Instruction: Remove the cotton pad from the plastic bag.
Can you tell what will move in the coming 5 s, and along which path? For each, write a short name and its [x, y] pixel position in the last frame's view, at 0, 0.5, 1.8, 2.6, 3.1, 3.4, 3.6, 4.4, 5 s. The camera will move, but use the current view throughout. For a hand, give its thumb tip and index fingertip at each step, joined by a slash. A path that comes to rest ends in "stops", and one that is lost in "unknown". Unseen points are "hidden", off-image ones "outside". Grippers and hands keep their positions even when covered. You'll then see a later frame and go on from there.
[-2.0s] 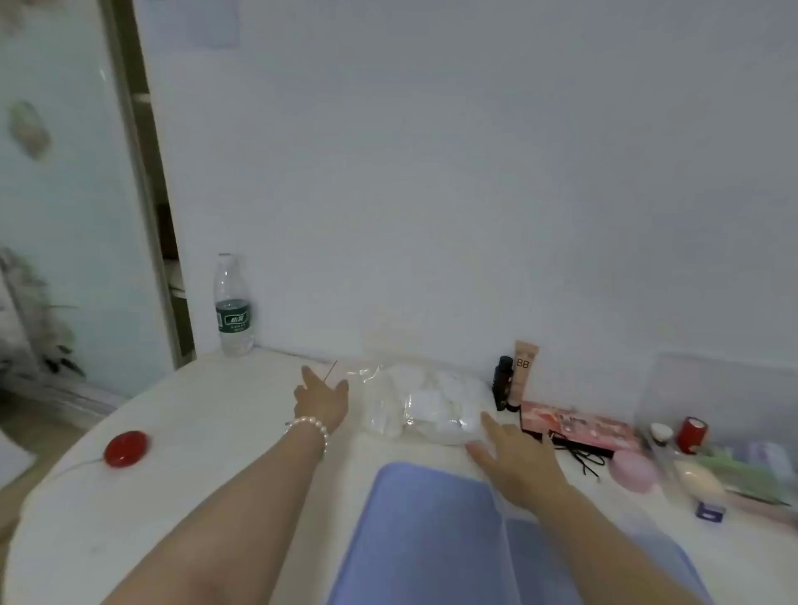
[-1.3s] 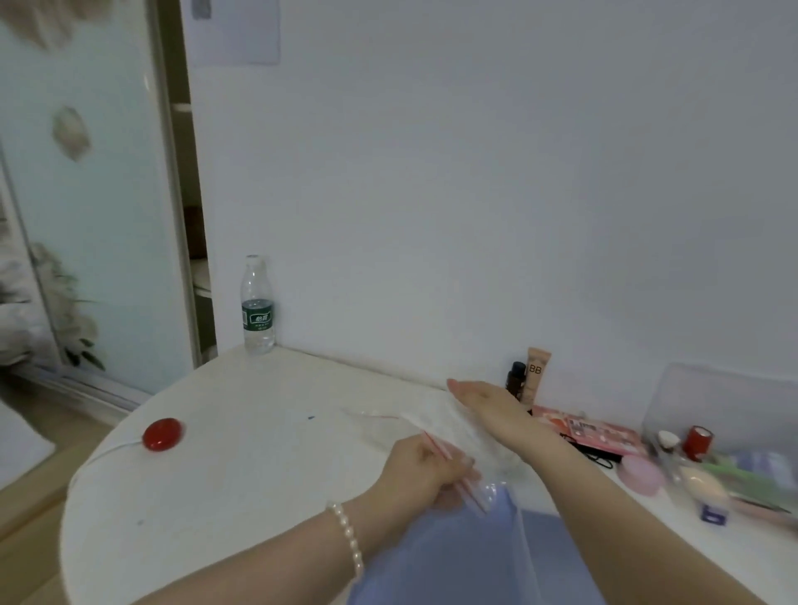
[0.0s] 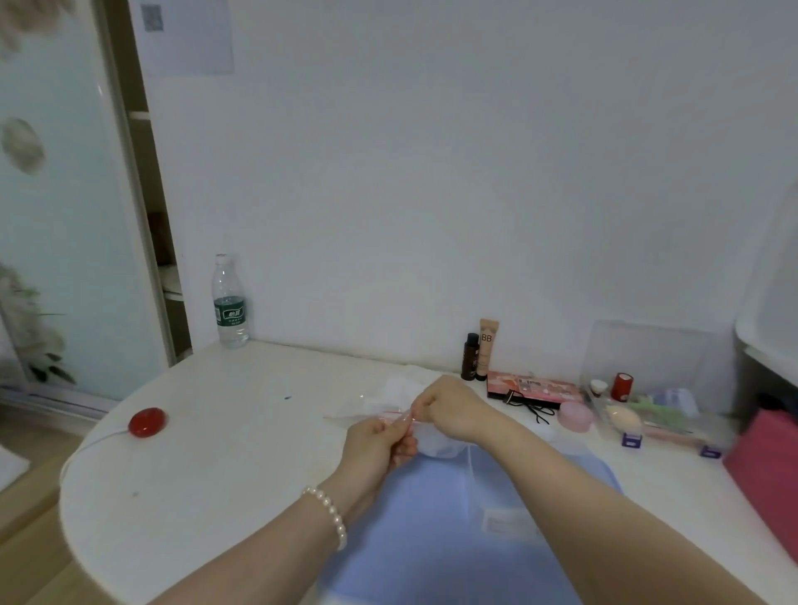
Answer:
clear plastic zip bag: [401, 412] [431, 398] [408, 417] [421, 405] [415, 399] [418, 417] [430, 442] [421, 415] [394, 403]
bunch of white cotton pads: hidden hidden hidden hidden hidden [424, 416] [445, 432] [490, 425] [479, 370]
left hand: [409, 415]/[411, 431] [408, 464]/[408, 477] [378, 374]/[409, 390] [421, 358]/[425, 353] [400, 350]/[406, 352] [414, 381]/[423, 358] [418, 441]/[440, 386] [427, 408]/[439, 392] [490, 363]/[484, 346]
right hand: [414, 411]/[417, 428] [465, 312]/[468, 324] [429, 365]/[433, 382] [412, 409]/[408, 384] [414, 384]/[405, 395] [433, 411]/[424, 401] [453, 432]/[444, 417] [502, 417]/[504, 401] [487, 363]/[488, 341]

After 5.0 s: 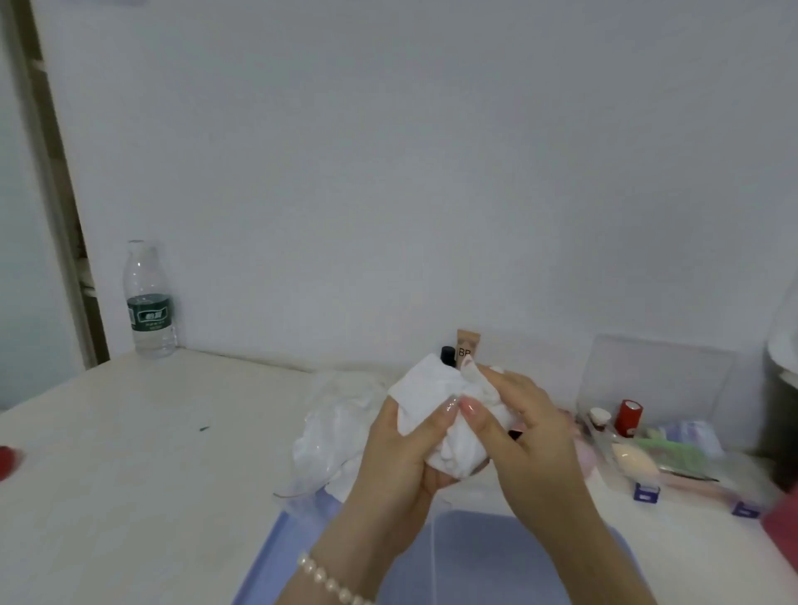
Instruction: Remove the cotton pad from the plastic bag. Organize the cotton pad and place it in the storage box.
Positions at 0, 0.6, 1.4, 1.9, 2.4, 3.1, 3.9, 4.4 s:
bunch of white cotton pads: [446, 412] [445, 432] [452, 443] [457, 458] [470, 451] [441, 427] [431, 418] [431, 423]
left hand: [463, 403]/[456, 372] [466, 440]/[443, 390] [478, 482]/[429, 406] [489, 511]/[450, 417] [481, 500]/[452, 408] [463, 463]/[421, 394] [451, 471]/[429, 401] [446, 439]/[425, 394]
right hand: [458, 403]/[462, 367] [480, 444]/[492, 388] [495, 412]/[511, 400] [451, 469]/[470, 443] [515, 407]/[512, 432] [472, 415]/[490, 403] [446, 417]/[462, 424] [445, 420]/[474, 418]

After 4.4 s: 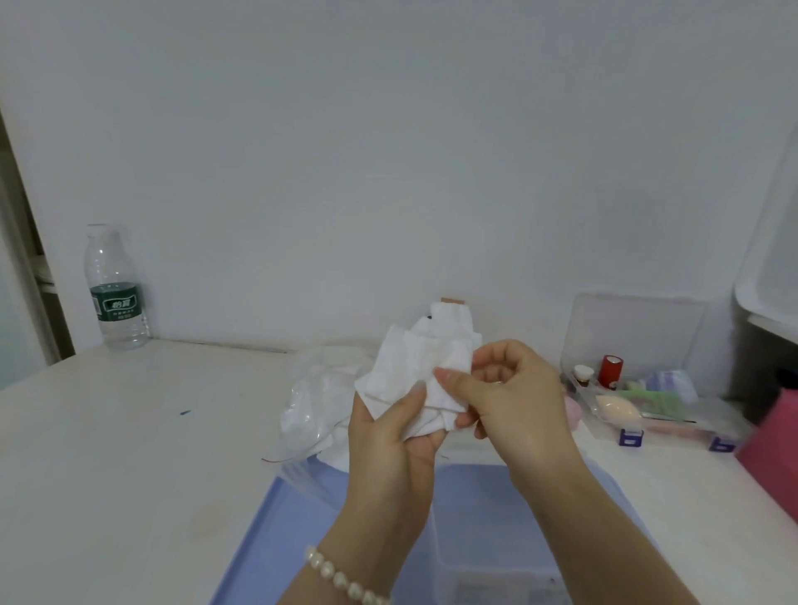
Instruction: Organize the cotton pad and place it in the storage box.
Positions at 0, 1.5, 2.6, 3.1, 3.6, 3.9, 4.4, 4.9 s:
bunch of white cotton pads: [421, 371] [432, 371] [440, 383] [448, 396] [450, 394] [472, 414] [465, 417] [459, 417]
left hand: [438, 381]/[414, 346] [402, 379]/[439, 361] [380, 364]/[428, 352] [438, 389]/[459, 377] [431, 381]/[431, 359] [456, 392]/[462, 368] [483, 423]/[484, 382] [480, 440]/[474, 382]
right hand: [435, 365]/[465, 361] [425, 372]/[434, 377] [454, 388]/[440, 371] [485, 410]/[449, 405] [560, 333]/[561, 350] [500, 396]/[510, 395] [490, 383]/[494, 390] [478, 405]/[480, 382]

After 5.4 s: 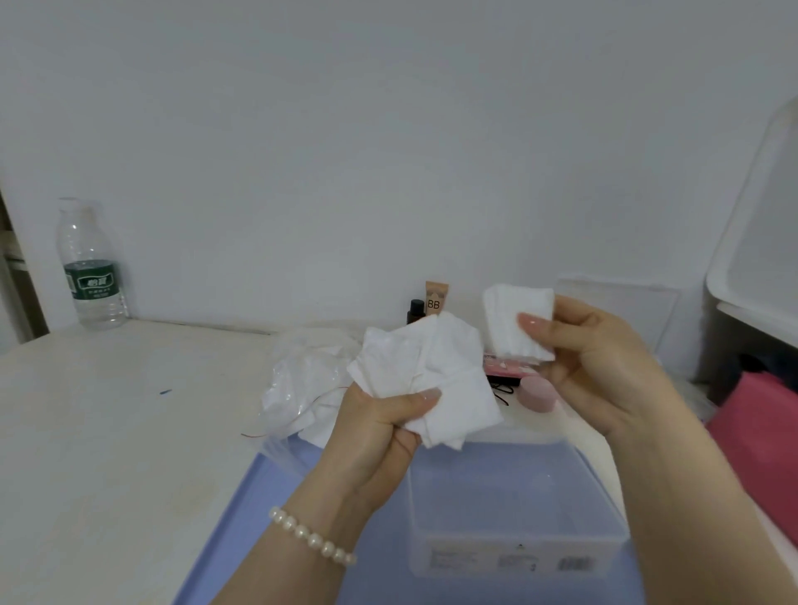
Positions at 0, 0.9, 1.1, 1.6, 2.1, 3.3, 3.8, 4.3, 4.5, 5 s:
bunch of white cotton pads: [431, 378] [429, 369] [429, 371] [419, 368] [397, 355] [409, 365] [414, 373] [406, 364] [406, 364] [417, 356]
left hand: [442, 395]/[435, 342] [439, 393]/[429, 339] [437, 394]/[428, 340] [421, 369]/[405, 336] [388, 353]/[382, 328] [404, 358]/[394, 333] [411, 360]/[401, 333] [406, 367]/[406, 340] [402, 369]/[404, 343] [410, 373]/[411, 348]
right hand: [518, 327]/[507, 296] [461, 343]/[448, 337] [458, 340]/[463, 336] [506, 299]/[517, 281] [432, 347]/[429, 326] [518, 372]/[532, 330] [448, 393]/[445, 359] [426, 382]/[446, 352] [422, 381]/[442, 352] [484, 330]/[469, 321]

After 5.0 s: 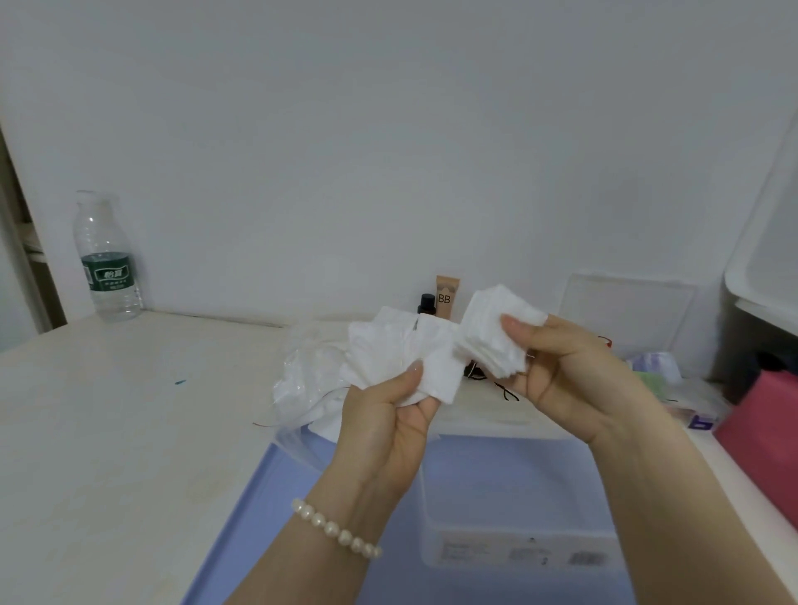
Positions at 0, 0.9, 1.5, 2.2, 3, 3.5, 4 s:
bunch of white cotton pads: [430, 349] [418, 352] [424, 350] [453, 389] [438, 373] [446, 354] [441, 357]
left hand: [424, 366]/[424, 342] [423, 358]/[423, 331] [417, 348]/[422, 334] [413, 347]/[457, 349] [408, 340]/[464, 342] [443, 350]/[458, 332] [410, 346]/[456, 335]
right hand: [499, 325]/[484, 315] [439, 349]/[440, 346] [529, 306]/[513, 286] [452, 396]/[444, 362] [431, 419]/[447, 377] [452, 355]/[436, 337] [423, 365]/[430, 309]

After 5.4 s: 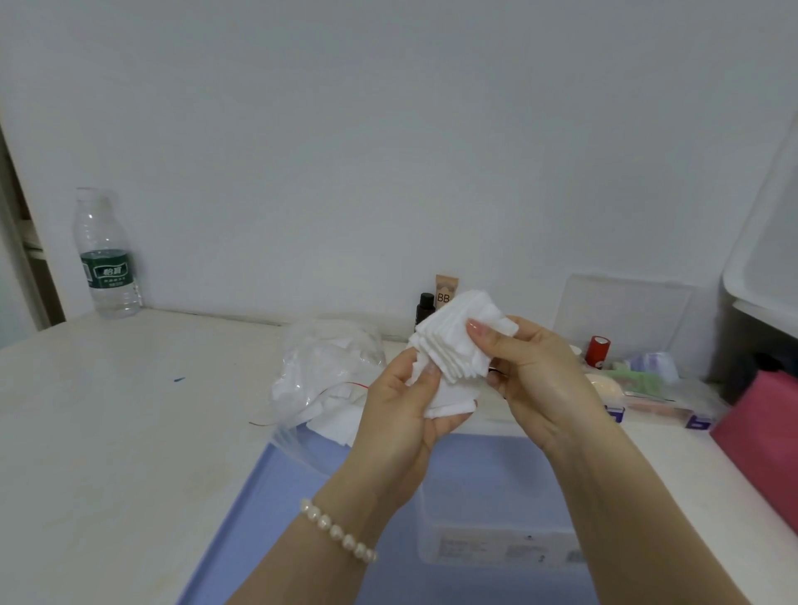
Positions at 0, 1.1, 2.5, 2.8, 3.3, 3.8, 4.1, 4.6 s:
bunch of white cotton pads: [456, 349] [495, 360] [480, 419] [494, 389] [478, 408] [471, 410] [475, 411] [476, 378]
left hand: [440, 363]/[456, 341] [454, 389]/[444, 356] [454, 398]/[479, 402] [441, 380]/[468, 375] [461, 397]/[482, 391] [459, 394]/[482, 385] [438, 374]/[474, 383] [445, 371]/[447, 327]
right hand: [467, 329]/[461, 322] [519, 348]/[516, 324] [480, 415]/[463, 394] [521, 409]/[504, 368] [483, 407]/[459, 385] [464, 411]/[450, 373] [465, 412]/[461, 382] [484, 396]/[481, 353]

